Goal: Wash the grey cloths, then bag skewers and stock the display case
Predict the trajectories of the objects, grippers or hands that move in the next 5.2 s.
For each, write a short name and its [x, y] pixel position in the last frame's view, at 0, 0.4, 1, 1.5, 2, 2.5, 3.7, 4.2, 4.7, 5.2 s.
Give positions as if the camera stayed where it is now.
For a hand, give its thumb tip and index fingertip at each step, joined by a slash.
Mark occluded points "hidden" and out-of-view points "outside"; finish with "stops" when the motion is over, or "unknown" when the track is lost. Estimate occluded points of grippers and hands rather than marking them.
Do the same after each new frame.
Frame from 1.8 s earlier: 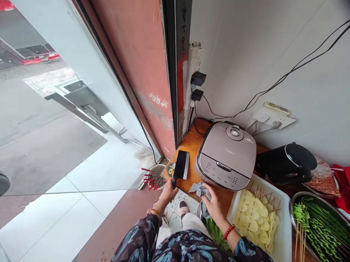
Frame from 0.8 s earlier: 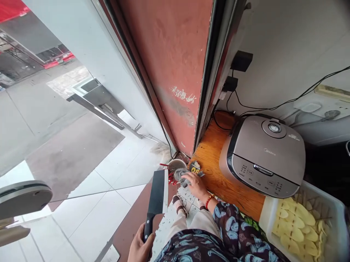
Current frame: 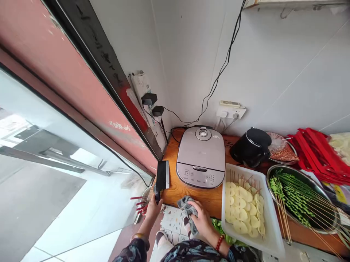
grey cloths: [189, 211] [178, 228] hidden hidden hidden outside outside outside outside [5, 149]
black-handled cleaver: [152, 196] [165, 185] [165, 185] hidden hidden hidden hidden hidden hidden hidden
right hand: [195, 216]/[188, 203] [177, 226]/[172, 216] unknown

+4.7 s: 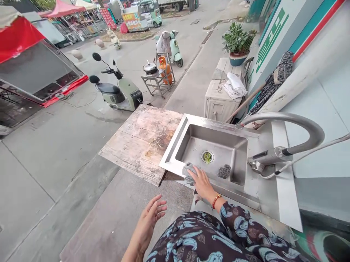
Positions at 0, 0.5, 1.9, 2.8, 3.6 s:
grey cloths: [189, 173] [203, 177] [177, 153] [181, 154] [181, 155]
left hand: [159, 201]/[162, 196] [167, 178]/[169, 179] [172, 156]/[177, 150] [177, 159]/[180, 151] [178, 159]/[180, 152]
right hand: [198, 182]/[189, 171] [215, 184]/[203, 173] [206, 160]/[204, 159] [210, 156]/[208, 157] [209, 158]/[207, 159]

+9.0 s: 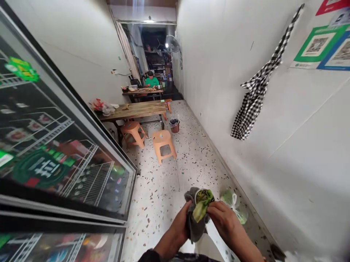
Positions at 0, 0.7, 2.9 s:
grey cloths: [194, 217] [184, 125] hidden
metal sink strainer: [203, 199] [184, 117] [174, 117]
left hand: [193, 199]/[200, 205] [182, 121]/[185, 122] unknown
right hand: [209, 212]/[205, 216] [187, 118]/[187, 120] [175, 116]/[175, 117]

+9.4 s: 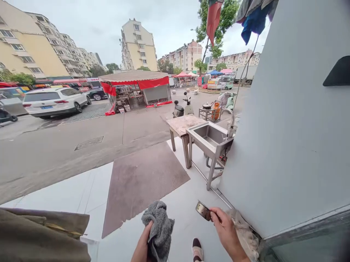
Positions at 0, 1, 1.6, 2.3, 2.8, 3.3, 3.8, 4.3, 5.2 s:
grey cloths: [159, 227] [178, 127] [186, 122] [192, 120] [191, 118] [189, 119] [192, 118] [199, 115] [204, 115]
metal sink strainer: [203, 211] [202, 130] [208, 137] stops
left hand: [158, 220]/[162, 216] [178, 125]/[179, 127] [187, 121]/[187, 123] [192, 118]/[192, 120] [192, 117]/[192, 119] [190, 118]/[189, 120] [193, 116]/[193, 118] [200, 112]/[201, 115] [205, 113]/[206, 115]
right hand: [212, 211]/[208, 210] [202, 128]/[203, 130] [209, 137]/[208, 138] [208, 139]/[209, 140] [206, 140]/[208, 139] [206, 142]/[208, 142] [211, 130]/[213, 131] [218, 123]/[220, 123] [216, 125]/[217, 126]

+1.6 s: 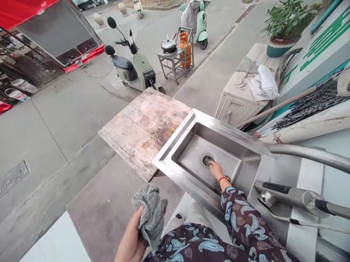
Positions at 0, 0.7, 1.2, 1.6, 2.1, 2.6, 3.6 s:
grey cloths: [150, 213] [163, 183] [158, 175] [152, 172] [161, 166] [181, 168] [199, 155]
left hand: [147, 207]/[150, 202] [162, 177]/[164, 176] [158, 168]/[160, 166] [152, 166]/[153, 166] [161, 160]/[163, 159] [182, 159]/[186, 158] [200, 148]/[202, 148]
right hand: [211, 166]/[208, 163] [210, 167]/[209, 163] [207, 172]/[207, 162] [206, 171]/[206, 163] [216, 159]/[217, 153] [253, 177]/[256, 168] [239, 170]/[236, 163]

